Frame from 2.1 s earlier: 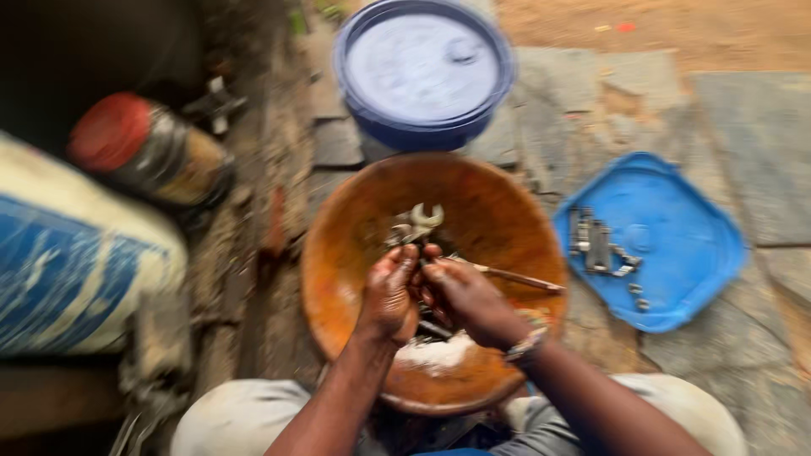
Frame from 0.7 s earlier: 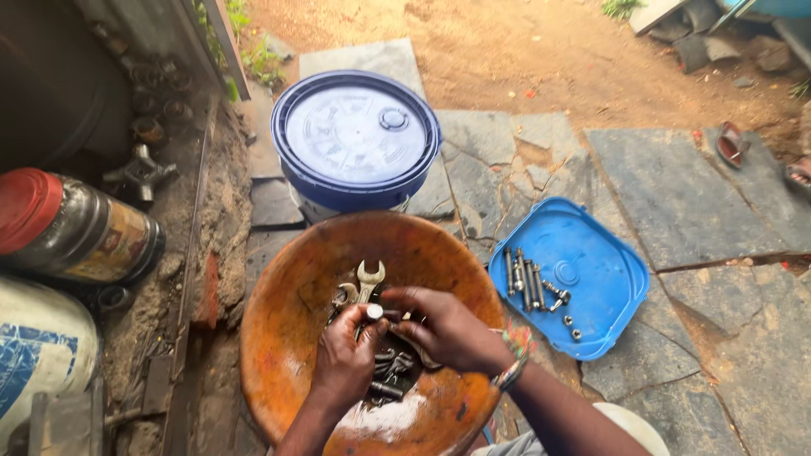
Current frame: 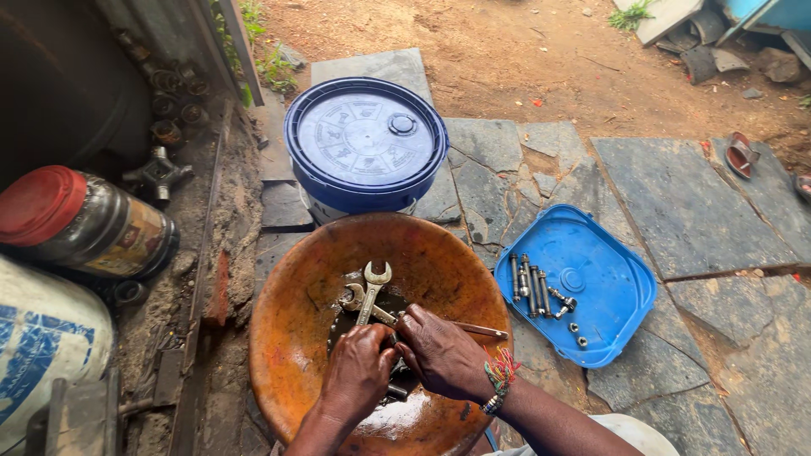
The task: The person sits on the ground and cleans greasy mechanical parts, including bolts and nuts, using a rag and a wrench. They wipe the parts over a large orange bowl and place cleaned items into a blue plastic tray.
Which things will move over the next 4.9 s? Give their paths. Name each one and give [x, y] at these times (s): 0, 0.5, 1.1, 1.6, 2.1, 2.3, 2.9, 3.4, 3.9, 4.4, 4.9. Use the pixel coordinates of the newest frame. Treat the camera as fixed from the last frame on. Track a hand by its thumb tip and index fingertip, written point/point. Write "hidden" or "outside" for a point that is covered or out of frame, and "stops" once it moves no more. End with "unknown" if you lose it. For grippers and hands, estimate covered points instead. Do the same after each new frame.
dark steel bolt: [390, 338] [391, 336] [391, 334] [390, 342] [389, 350] [388, 344] [392, 337] [395, 331] [374, 321] [376, 329] [378, 328]
left hand: [393, 351]/[387, 338] [393, 351]/[386, 346] [396, 345]/[389, 335] [390, 354]/[389, 353] [389, 358]/[386, 359] [386, 357]/[381, 356] [387, 360]/[377, 352] [395, 346]/[390, 336] [381, 327]/[396, 323] [370, 317]/[389, 317] [375, 318]/[385, 315]
right hand: [397, 348]/[402, 335] [397, 349]/[407, 332] [398, 340]/[399, 325] [391, 338]/[408, 347] [397, 356]/[415, 356] [390, 352]/[406, 345] [390, 363]/[391, 340] [412, 318]/[408, 311] [387, 343]/[375, 357] [388, 341]/[379, 354] [382, 344]/[380, 348]

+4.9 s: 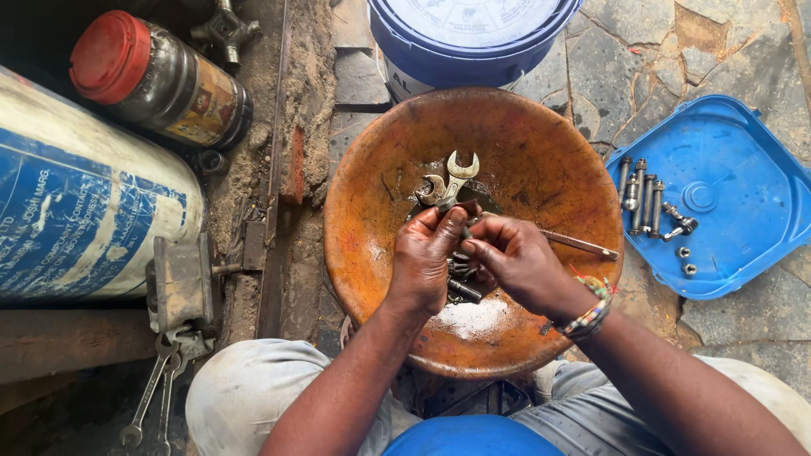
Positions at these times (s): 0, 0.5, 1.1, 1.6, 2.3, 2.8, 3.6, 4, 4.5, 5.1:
dark steel bolt: [461, 227] [464, 228] [468, 223] [464, 226] [473, 208] [490, 209] [486, 238] [545, 190] [500, 213] [498, 220]
left hand: [460, 215]/[471, 214] [456, 214]/[467, 211] [471, 221]/[475, 216] [467, 221]/[476, 215] [463, 217]/[466, 200] [455, 212]/[465, 192] [473, 238]/[486, 219] [465, 228]/[474, 205] [474, 244]/[491, 215] [482, 253]/[494, 221]
right hand: [465, 244]/[461, 248] [466, 250]/[478, 258] [476, 246]/[477, 234] [472, 251]/[466, 254] [486, 234]/[480, 232] [508, 214]/[500, 202] [476, 231]/[483, 216] [520, 199]/[522, 190] [481, 224]/[487, 215] [483, 228]/[491, 217]

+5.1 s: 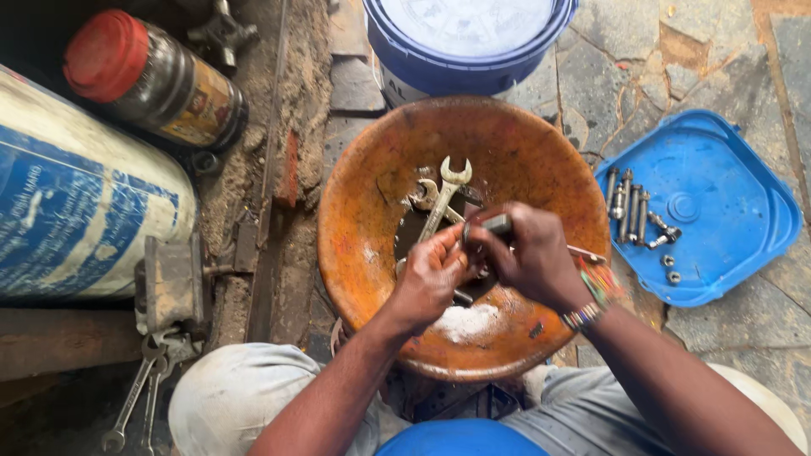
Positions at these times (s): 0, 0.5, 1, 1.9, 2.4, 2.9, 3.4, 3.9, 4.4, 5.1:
dark steel bolt: [488, 227] [474, 242] [499, 214] [444, 210] [459, 221] [461, 231] [464, 228] [454, 202] [474, 236] [467, 241]
dark brown sandpaper strip: [470, 214] [465, 220] [411, 193] [407, 200] stops
small black greasy rag: [456, 272] [456, 272] [456, 272] [463, 242] [467, 226] [469, 235] [477, 234] [518, 200] [496, 233] [477, 246]
left hand: [472, 259]/[484, 228] [464, 254]/[475, 227] [415, 218]/[400, 176] [420, 210]/[424, 184] [457, 227]/[459, 203] [458, 228]/[454, 226] [463, 235]/[458, 240] [444, 220]/[446, 207] [475, 248]/[464, 227] [462, 231]/[448, 260]
right hand: [473, 234]/[481, 224] [462, 250]/[471, 242] [500, 224]/[490, 200] [465, 277]/[448, 263] [478, 238]/[464, 212] [478, 246]/[465, 223] [482, 242]/[473, 214] [514, 203]/[503, 177] [487, 230]/[469, 223] [479, 259]/[463, 234]

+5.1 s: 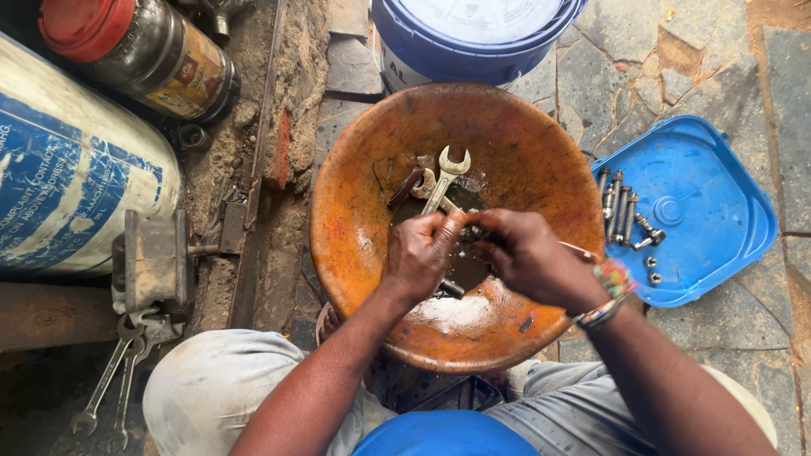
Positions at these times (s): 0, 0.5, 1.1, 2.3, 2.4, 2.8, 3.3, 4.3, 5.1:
dark steel bolt: [466, 229] [461, 229] [451, 219] [466, 222] [463, 227] [438, 201] [448, 211] [468, 218] [453, 216]
small black greasy rag: [483, 233] [478, 230] [499, 222] [490, 210] [486, 214] [477, 229] [448, 284] [495, 220] [474, 239]
left hand: [461, 219]/[444, 247] [458, 207]/[451, 243] [441, 205]/[451, 205] [478, 236]/[469, 220] [482, 240]/[464, 227] [450, 211]/[451, 198] [450, 216]/[456, 201] [465, 225]/[460, 222] [455, 209]/[456, 202]
right hand: [478, 248]/[464, 222] [478, 241]/[466, 211] [489, 227]/[484, 206] [483, 220]/[494, 205] [477, 224]/[488, 209] [470, 240]/[473, 220] [458, 272]/[441, 267] [491, 206]/[492, 217] [474, 223]/[457, 213]

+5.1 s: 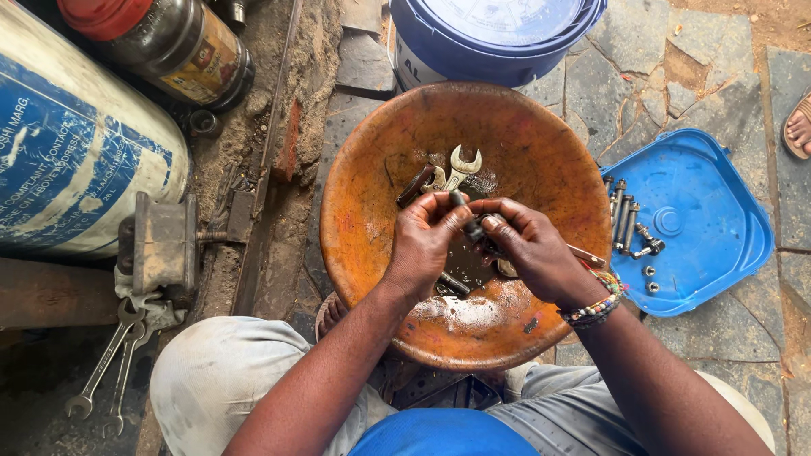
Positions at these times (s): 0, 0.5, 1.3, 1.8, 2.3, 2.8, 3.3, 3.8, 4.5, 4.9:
dark steel bolt: [465, 214] [429, 202] [461, 228] [463, 217] [462, 231] [454, 220] [458, 227] [438, 199] [459, 225] [454, 213]
small black greasy rag: [488, 237] [472, 281] stops
thin brown paintbrush: [578, 252] [499, 220] [512, 215] [512, 210] [512, 210] [519, 190] [520, 207] [518, 241] [512, 206] [527, 207]
left hand: [467, 208]/[468, 201] [432, 195]/[422, 178] [468, 231]/[467, 197] [474, 233]/[469, 196] [470, 229]/[473, 200] [455, 223]/[459, 192] [464, 223]/[463, 196] [452, 213]/[448, 178] [459, 216]/[463, 188] [450, 210]/[459, 180]
right hand: [486, 222]/[468, 211] [517, 224]/[509, 212] [510, 217]/[508, 215] [511, 218]/[503, 214] [516, 217]/[506, 211] [523, 199]/[524, 194] [506, 211]/[499, 203] [485, 244]/[475, 238] [501, 206]/[498, 200] [521, 216]/[518, 215]

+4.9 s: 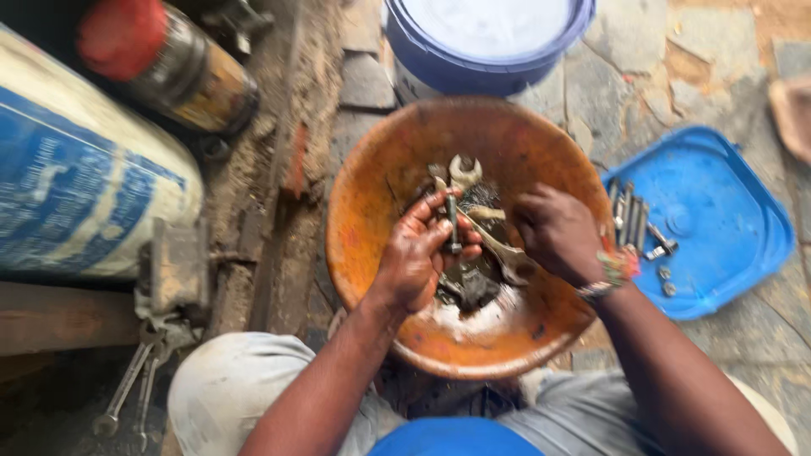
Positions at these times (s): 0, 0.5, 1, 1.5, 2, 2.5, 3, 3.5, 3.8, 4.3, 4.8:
dark steel bolt: [454, 223] [446, 223] [450, 226] [447, 224] [435, 226] [445, 226] [433, 220] [446, 223] [442, 220] [434, 217] [451, 222]
thin brown paintbrush: [512, 217] [502, 220] [521, 205] [514, 222] [510, 224] [489, 218] [521, 253] [496, 216] [491, 214] [508, 233] [481, 236]
left hand: [449, 221]/[457, 191] [458, 236]/[453, 196] [458, 230]/[457, 194] [443, 224]/[449, 194] [446, 232]/[436, 200] [439, 225]/[444, 194] [428, 220]/[436, 189] [443, 219]/[450, 194] [433, 210]/[444, 185] [438, 235]/[439, 194] [445, 238]/[458, 198]
right hand: [521, 222]/[518, 222] [501, 227]/[497, 222] [516, 210]/[510, 209] [508, 224]/[513, 224] [504, 230]/[503, 228] [493, 225]/[484, 217] [482, 256]/[483, 251] [499, 219]/[491, 210] [500, 220]/[498, 219] [509, 236]/[503, 236] [485, 245]/[476, 233]

